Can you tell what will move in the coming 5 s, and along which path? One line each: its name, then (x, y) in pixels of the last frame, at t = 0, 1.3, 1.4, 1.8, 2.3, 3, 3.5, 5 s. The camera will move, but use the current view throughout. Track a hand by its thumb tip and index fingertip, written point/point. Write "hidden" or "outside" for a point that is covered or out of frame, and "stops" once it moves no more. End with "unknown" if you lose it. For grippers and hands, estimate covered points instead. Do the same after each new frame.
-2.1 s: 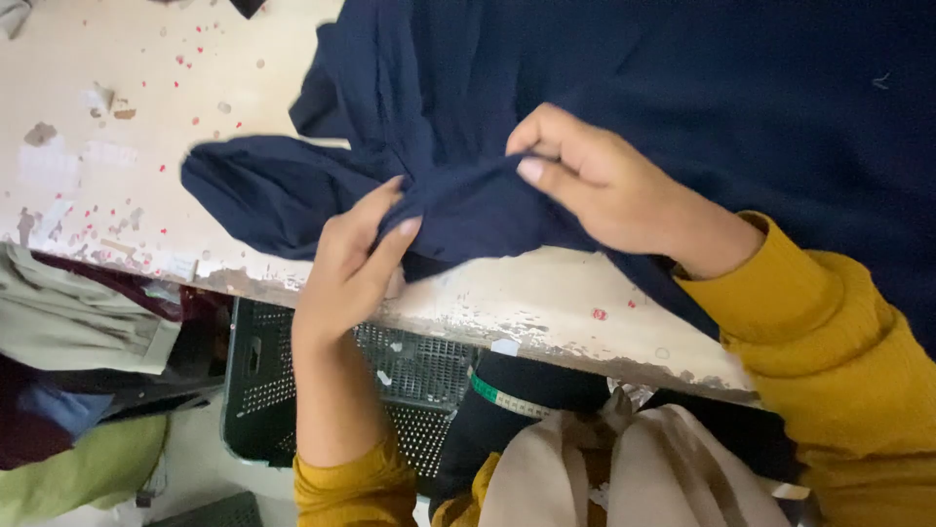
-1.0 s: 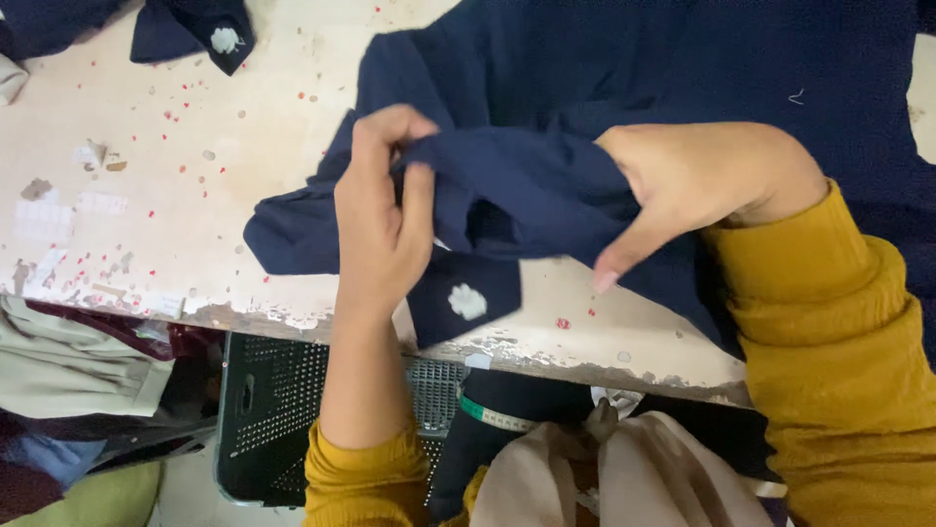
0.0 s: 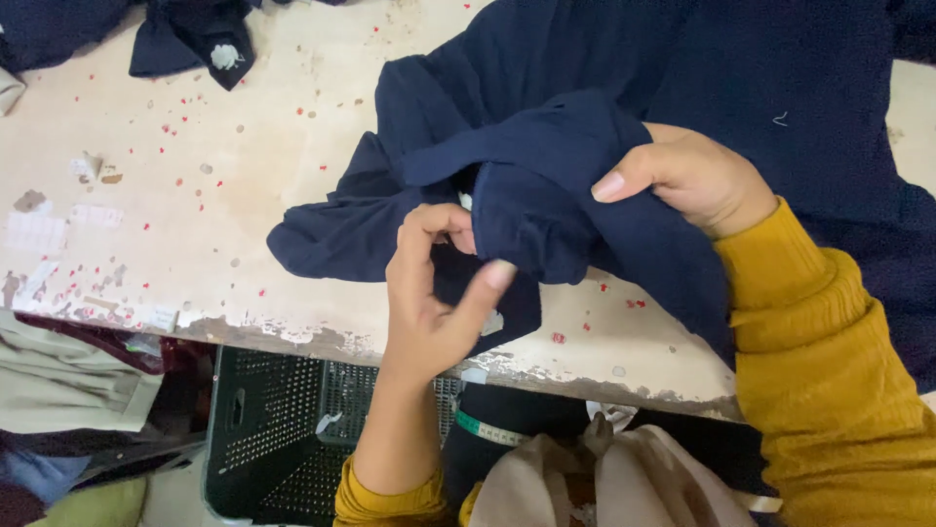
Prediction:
navy blue long-sleeved garment: (643, 95) (613, 108) (616, 108) (616, 112) (619, 110) (590, 123) (593, 126) (647, 160)
left hand: (498, 263)/(473, 233) (482, 256)/(478, 252) (482, 253)/(475, 258) (491, 244)/(485, 243) (490, 261)/(488, 233) (506, 289)/(500, 224) (505, 301)/(496, 221) (506, 263)/(513, 288)
right hand: (609, 189)/(571, 170) (600, 145)/(570, 148) (600, 150)/(571, 150) (589, 166)/(560, 171) (593, 152)/(577, 157) (521, 188)/(519, 180) (530, 181)/(524, 186) (470, 403)/(495, 310)

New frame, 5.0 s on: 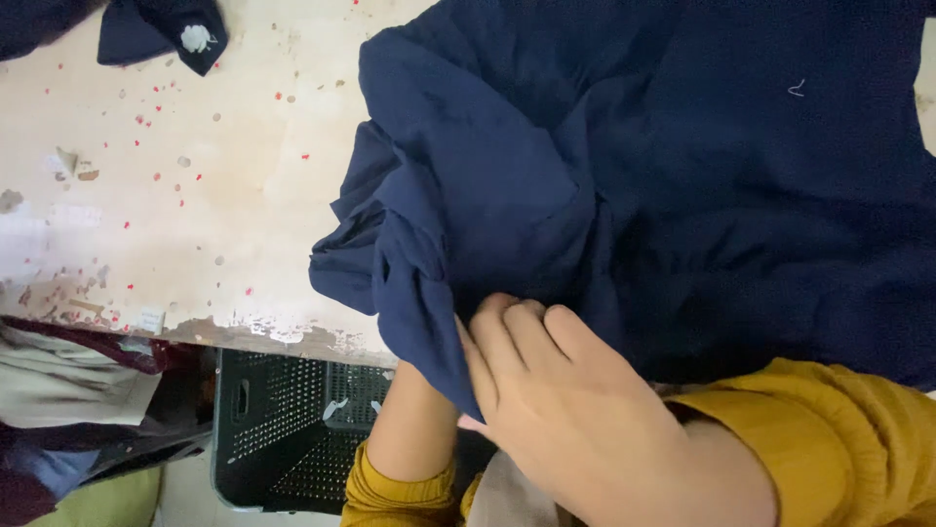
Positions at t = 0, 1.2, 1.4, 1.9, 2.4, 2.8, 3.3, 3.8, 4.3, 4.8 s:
navy blue long-sleeved garment: (651, 146) (665, 139) (675, 135) (676, 134) (673, 134) (679, 130) (682, 130) (690, 132) (680, 135) (671, 139)
left hand: (495, 266)/(505, 292) (419, 333)/(416, 262) (460, 329)/(411, 250) (531, 326)/(478, 244) (537, 318)/(478, 246) (495, 308)/(454, 260) (498, 312)/(447, 261) (541, 306)/(488, 246) (536, 300)/(508, 273) (529, 284)/(482, 231)
right hand: (461, 416)/(485, 318) (443, 249)/(471, 239) (460, 234)/(502, 232) (459, 230)/(552, 232) (467, 239)/(550, 234) (463, 226)/(545, 230) (460, 222)/(549, 227) (460, 229)/(536, 229) (457, 209)/(538, 211) (456, 192)/(543, 194)

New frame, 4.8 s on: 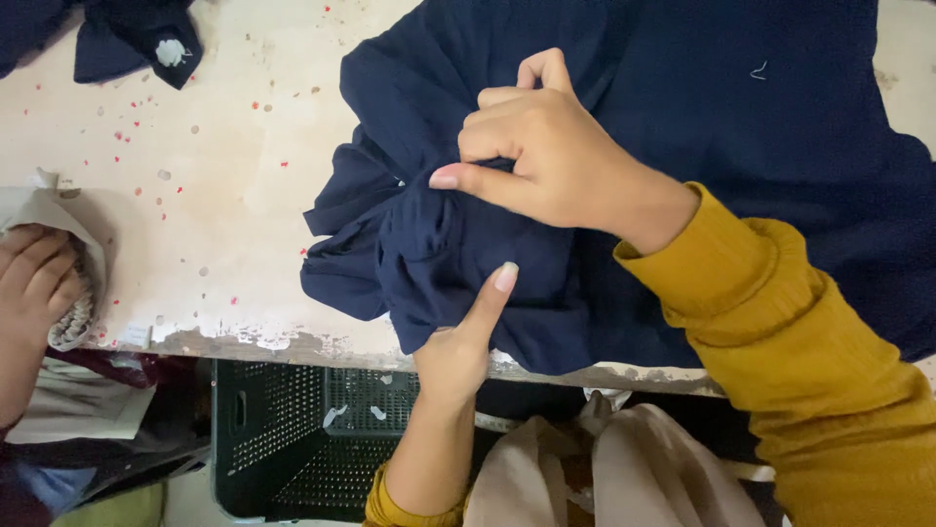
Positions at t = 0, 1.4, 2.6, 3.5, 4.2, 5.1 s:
navy blue long-sleeved garment: (636, 117) (639, 72) (616, 127) (620, 114) (618, 123) (627, 134)
left hand: (508, 267)/(462, 219) (516, 269)/(465, 232) (466, 288)/(452, 280) (458, 281)/(441, 229) (468, 296)/(446, 231) (584, 333)/(590, 264)
right hand: (431, 179)/(516, 178) (480, 183)/(515, 179) (433, 286)/(431, 273) (505, 252)/(531, 210) (517, 294)/(467, 208) outside

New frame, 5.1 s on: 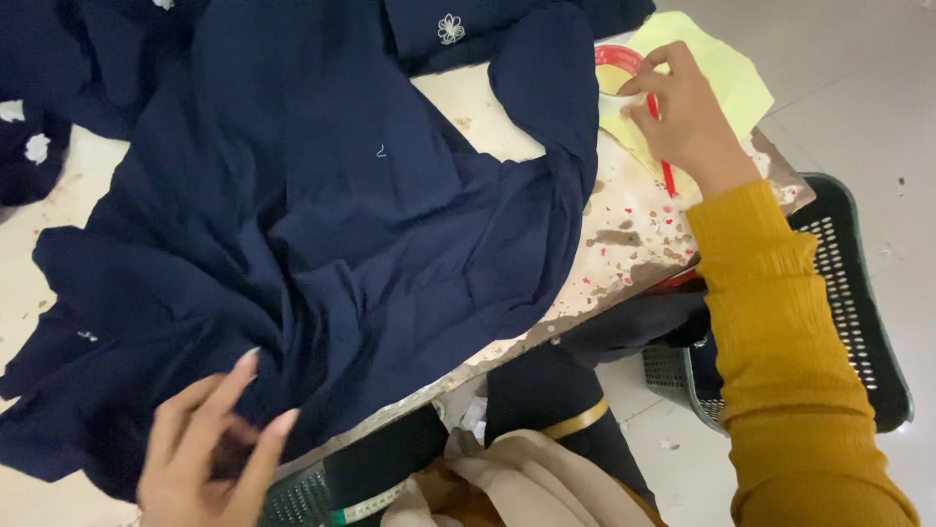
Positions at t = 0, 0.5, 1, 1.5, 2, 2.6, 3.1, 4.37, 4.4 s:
white tape roll with red core: (620, 82) (517, 305) (438, 348) (435, 350) (420, 356) (420, 475) (392, 470) stops
left hand: (287, 412)/(249, 362) (419, 397)/(395, 317) (405, 405)/(423, 346) (397, 423)/(432, 377) (437, 415)/(432, 391) (387, 466)/(420, 454) (364, 449)/(394, 454) (353, 446)/(387, 420) (349, 445)/(374, 402)
right hand: (621, 104)/(620, 99) (575, 316)/(554, 285) (484, 339)/(459, 310) (483, 371)/(474, 356) (458, 398)/(460, 371) (456, 489)/(450, 453) (425, 491)/(416, 449) (448, 453)/(445, 455) (449, 446)/(447, 447)

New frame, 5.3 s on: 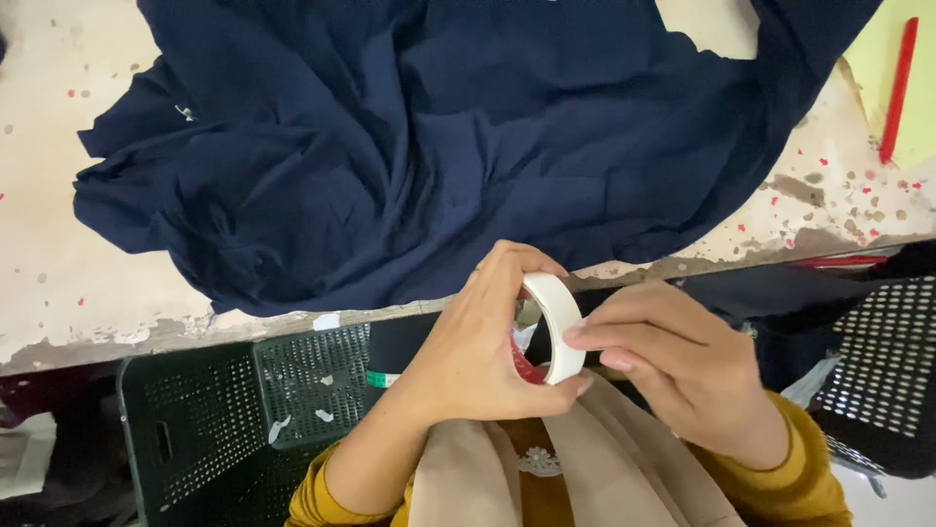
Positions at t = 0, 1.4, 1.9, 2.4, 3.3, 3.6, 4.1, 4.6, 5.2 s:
navy blue long-sleeved garment: (446, 81) (446, 81) (446, 81) (446, 81) (446, 81) (446, 81) (430, 66) (369, 73) (281, 81)
white tape roll with red core: (547, 329) (912, 134) hidden hidden hidden hidden (913, 141) stops
small piece of white tape: hidden (894, 194) (397, 241) (300, 184) (313, 201) (311, 198) hidden hidden hidden
left hand: (581, 381)/(556, 286) (476, 304)/(400, 219) (292, 223)/(301, 209) (329, 236)/(262, 180) (337, 249)/(318, 205) (333, 251)/(322, 206) (366, 230)/(324, 165) unknown
right hand: (614, 349)/(573, 335) (879, 184)/(897, 172) (418, 211)/(347, 227) (283, 172)/(289, 176) (309, 193)/(329, 163) (298, 178)/(329, 152) (494, 177)/(479, 163) (719, 216)/(668, 180) (762, 201)/(738, 187)

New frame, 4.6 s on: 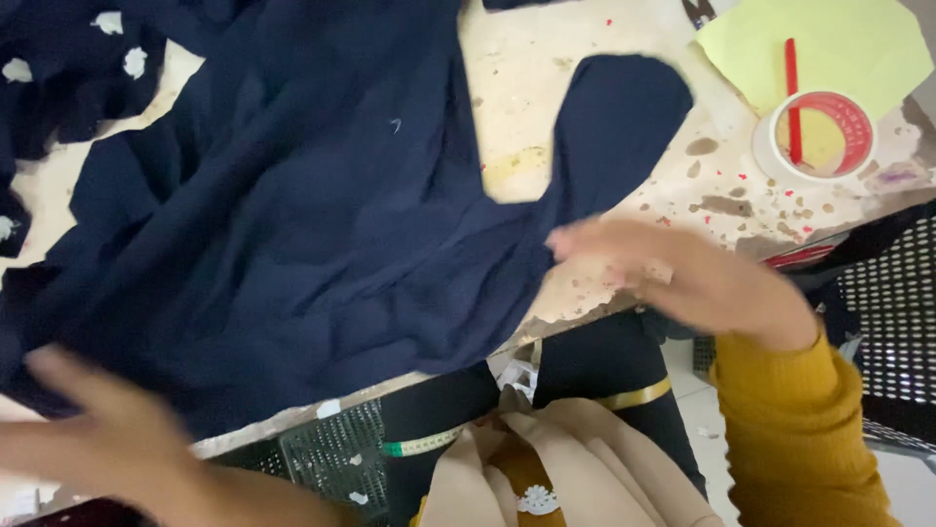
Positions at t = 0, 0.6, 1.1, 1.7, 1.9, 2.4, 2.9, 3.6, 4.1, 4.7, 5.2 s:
navy blue long-sleeved garment: (318, 194) (246, 219) (247, 223) (234, 229) (234, 227) (221, 246) (215, 259) (233, 234) (241, 223) (271, 199) (237, 222)
right hand: (611, 265)/(565, 241) (672, 232)/(642, 227) (592, 339)/(585, 301) (671, 221)/(673, 224) (642, 233)/(668, 225) (509, 347)/(487, 317) (521, 369)/(509, 332) (660, 249)/(643, 233) (719, 231)/(728, 232) (677, 296)/(647, 281) (708, 268)/(705, 241)

